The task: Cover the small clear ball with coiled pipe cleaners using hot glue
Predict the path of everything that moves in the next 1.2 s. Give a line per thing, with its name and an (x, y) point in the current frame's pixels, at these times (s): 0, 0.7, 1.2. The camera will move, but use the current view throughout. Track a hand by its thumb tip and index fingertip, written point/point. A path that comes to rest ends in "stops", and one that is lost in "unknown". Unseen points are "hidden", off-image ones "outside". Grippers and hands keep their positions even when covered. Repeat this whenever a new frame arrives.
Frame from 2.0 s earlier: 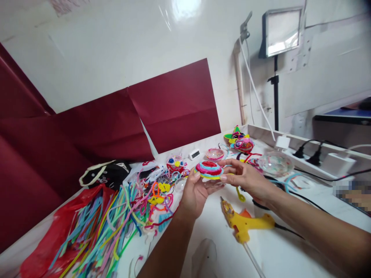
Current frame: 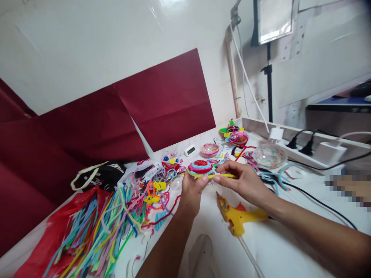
right hand: (212, 180)/(217, 174) (218, 173)/(219, 179) (223, 171)/(222, 175)

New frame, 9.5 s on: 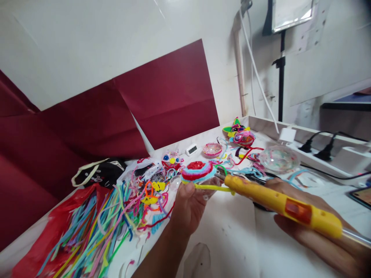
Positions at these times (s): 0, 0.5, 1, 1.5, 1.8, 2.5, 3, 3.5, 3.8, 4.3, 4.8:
clear ball with coiled pipe cleaners: (198, 174) (198, 174) (180, 167) (181, 169) (183, 171) (189, 173) (192, 175) (195, 176) (199, 176) (204, 173) (206, 173)
yellow pipe cleaner: (212, 188) (212, 188) (205, 173) (204, 178) (205, 181) (214, 177) (215, 175) (217, 177) (217, 179) (219, 179) (219, 176)
yellow hot glue gun: (281, 203) (257, 198) (244, 194) (237, 228) (241, 232) stops
left hand: (194, 180)/(203, 164) (191, 180)/(203, 164) (180, 171)/(185, 157) (182, 176)/(185, 161) (187, 179)/(186, 160) (195, 182)/(193, 162) (195, 183)/(196, 162) (195, 181)/(199, 162) (195, 180)/(205, 167) (198, 175)/(204, 164) (204, 178)/(206, 167)

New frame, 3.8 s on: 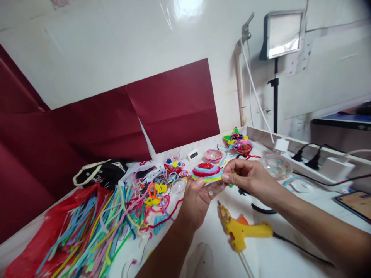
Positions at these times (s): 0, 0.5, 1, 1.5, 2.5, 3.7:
clear ball with coiled pipe cleaners: (207, 174) (210, 173) (212, 173) (211, 175) (210, 176) (202, 191)
yellow pipe cleaner: (223, 177) (224, 178) (224, 176) (223, 181) (223, 184) (214, 196)
left hand: (204, 177)/(212, 167) (206, 173)/(209, 166) (211, 177)/(211, 168) (220, 183)/(209, 172) (214, 182)/(204, 170) (205, 196)/(201, 184)
right hand: (220, 181)/(226, 179) (222, 180)/(228, 178) (221, 180)/(228, 178) (219, 183)/(227, 183) (222, 184)/(225, 183) (215, 197)/(219, 199)

